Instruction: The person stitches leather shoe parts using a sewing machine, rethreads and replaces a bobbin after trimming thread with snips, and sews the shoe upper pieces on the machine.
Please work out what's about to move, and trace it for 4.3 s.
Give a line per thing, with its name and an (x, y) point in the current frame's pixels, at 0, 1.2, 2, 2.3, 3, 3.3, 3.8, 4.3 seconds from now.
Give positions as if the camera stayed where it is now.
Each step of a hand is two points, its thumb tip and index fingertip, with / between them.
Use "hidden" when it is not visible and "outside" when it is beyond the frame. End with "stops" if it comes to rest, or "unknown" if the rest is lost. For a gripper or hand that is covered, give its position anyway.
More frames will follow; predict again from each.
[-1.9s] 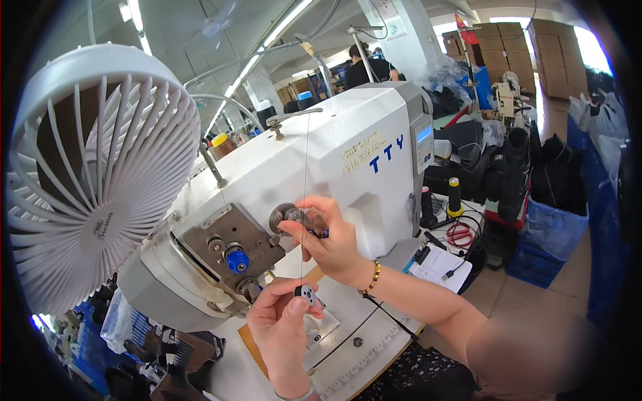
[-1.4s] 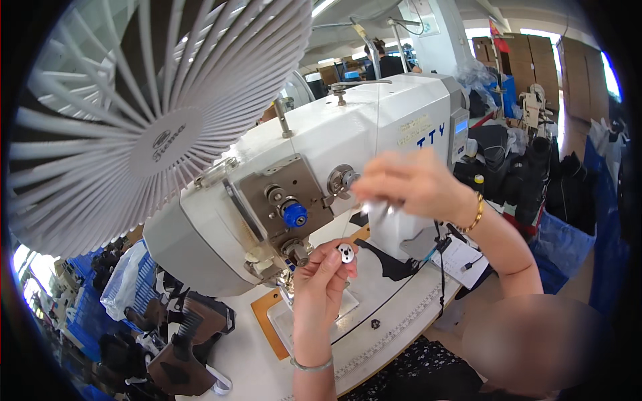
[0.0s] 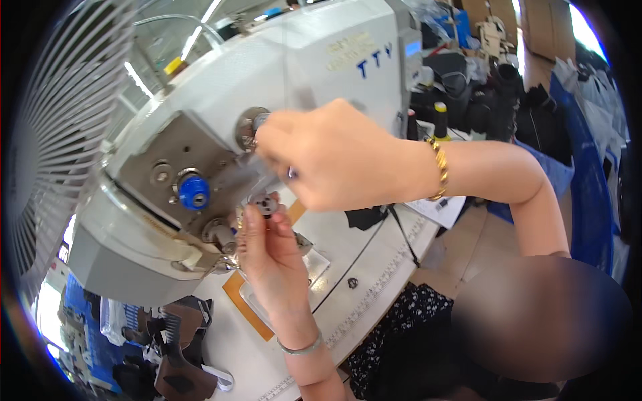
blue-handled thread snips: (263, 174) (339, 83) (299, 156) (306, 105) (279, 134) (381, 25) outside outside
metal bobbin with black thread: (265, 206) (289, 195) (276, 198) (273, 204) (262, 211) (325, 184) (337, 174) (296, 181)
left hand: (247, 211)/(262, 192) (264, 201)/(277, 183) (255, 205)/(270, 189) (250, 210)/(267, 194) (237, 220)/(257, 200) (306, 187)/(324, 169) (354, 174)/(274, 145) (306, 185)/(244, 144)
right hand: (282, 164)/(286, 156) (331, 129)/(316, 115) (285, 143)/(295, 150) (292, 139)/(300, 136) (269, 147)/(275, 151) (355, 38)/(341, 8) outside outside

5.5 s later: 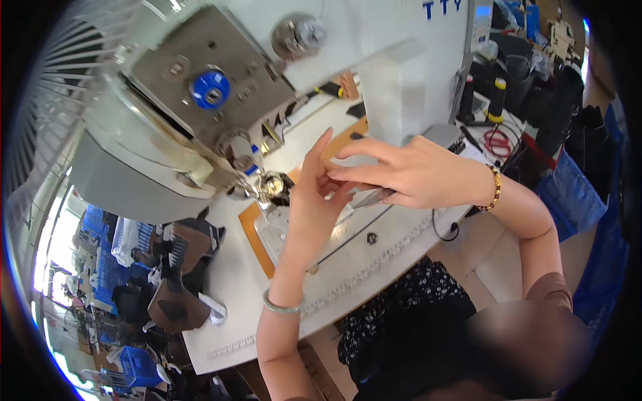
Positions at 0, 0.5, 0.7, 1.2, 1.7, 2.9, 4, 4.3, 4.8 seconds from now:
blue-handled thread snips: (375, 196) (384, 165) (362, 167) (366, 188) (354, 203) (361, 197) (369, 235) (365, 212) (345, 179)
metal bobbin with black thread: (332, 180) (366, 174) (344, 176) (344, 197) (339, 219) (332, 215) (325, 215) (341, 224) (314, 187)
small round metal bobbin case: (371, 239) (371, 239) (361, 238) (336, 235) (333, 213) (331, 213) (326, 214) (340, 225) (313, 188)
left hand: (354, 182)/(330, 134) (378, 239)/(371, 217) (381, 243)/(373, 231) (349, 229)/(351, 222) (331, 222)/(328, 208) (331, 220)/(325, 206) (312, 216)/(323, 199) (324, 217)/(346, 216) (311, 219)/(319, 210)
right hand: (376, 201)/(353, 175) (369, 183)/(371, 179) (347, 182)/(348, 175) (346, 203)/(345, 197) (340, 221)/(347, 218) (346, 204)/(354, 209) (359, 233)/(351, 231) (350, 232)/(333, 215) (325, 189)/(314, 178)

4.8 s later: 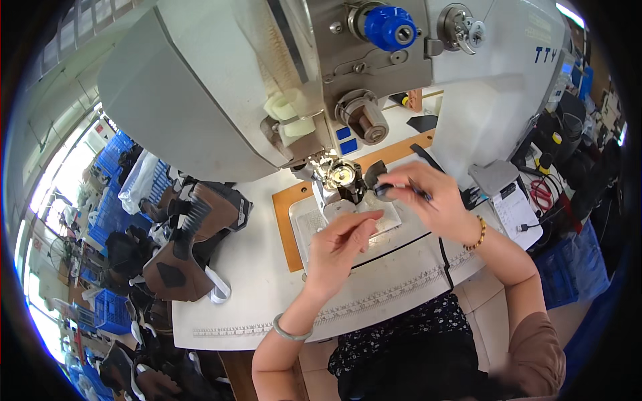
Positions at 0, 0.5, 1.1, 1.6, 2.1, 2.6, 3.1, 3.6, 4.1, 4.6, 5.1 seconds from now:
blue-handled thread snips: (418, 190) (375, 172) (375, 179) (381, 153) (389, 167) (420, 148) (401, 140) (388, 135) (364, 178) (362, 177) (382, 150)
small round metal bobbin case: (383, 190) (348, 174) hidden hidden hidden (340, 174) (340, 174) hidden hidden hidden hidden
left hand: (369, 223)/(378, 216) (349, 209)/(354, 192) (353, 208)/(354, 198) (316, 192)/(333, 191) (308, 193)/(325, 191) (285, 182)/(296, 182) (297, 165)/(306, 152) (292, 164)/(302, 157) (294, 165)/(307, 157) (299, 164)/(308, 158) (294, 157)/(305, 148)
right hand: (394, 195)/(387, 181) (356, 179)/(355, 166) (371, 180)/(357, 176) (352, 176)/(353, 169) (357, 176)/(354, 167) (390, 128)/(379, 138) (342, 133)/(354, 149) (386, 148)/(387, 137) (367, 198)/(371, 173) (370, 194)/(372, 172) (381, 156)/(376, 133)

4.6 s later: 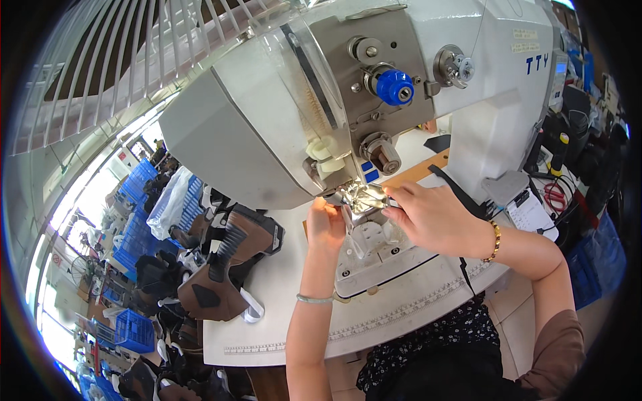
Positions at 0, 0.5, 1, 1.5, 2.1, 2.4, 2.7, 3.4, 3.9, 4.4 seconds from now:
blue-handled thread snips: (381, 200) (398, 176) (397, 174) (432, 250) (450, 242) stops
brown and black leather shoe upper: (227, 259) (227, 259) (227, 259) (226, 260) (244, 262) (280, 296) (313, 304) (325, 301) (309, 300) (307, 297)
left hand: (325, 193)/(333, 187) (321, 187)/(329, 178) (344, 195)/(348, 189) (234, 297)/(226, 302) (248, 285)/(243, 291) (251, 287)/(243, 299) (322, 233)/(313, 221) (331, 211)/(334, 202) (340, 215)/(335, 196) (344, 219)/(333, 189)
right hand: (390, 215)/(391, 196) (398, 181)/(392, 161) (400, 175)/(403, 163) (442, 260)/(437, 243) (281, 242)/(279, 248) (316, 257)/(314, 262) (348, 247)/(348, 257) (374, 209)/(383, 208) (387, 167)/(388, 186) (399, 210)/(405, 204)

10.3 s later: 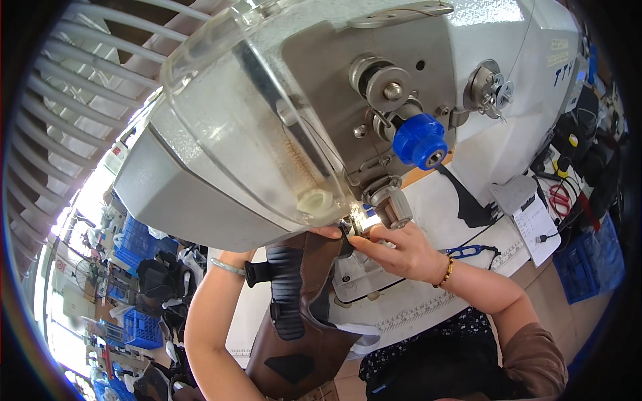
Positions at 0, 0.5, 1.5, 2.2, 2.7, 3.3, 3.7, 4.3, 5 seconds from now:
brown and black leather shoe upper: (301, 306) (300, 307) (308, 309) (328, 324) (373, 328) (370, 325) (369, 320) (382, 316) (407, 296)
left hand: (335, 234)/(321, 209) (332, 233)/(319, 209) (329, 230)/(316, 205) (329, 239)/(321, 209) (341, 250)/(343, 233) (339, 244)/(341, 232) (333, 236)/(339, 229) (335, 238)/(340, 229) (341, 247)/(348, 237)
right hand: (376, 253)/(355, 241) (373, 251)/(352, 237) (371, 251)/(353, 235) (355, 262)/(363, 253) (381, 312)/(395, 300) (371, 309)/(387, 303) (367, 304)/(383, 298) (377, 301)/(392, 290) (413, 273)/(423, 259)

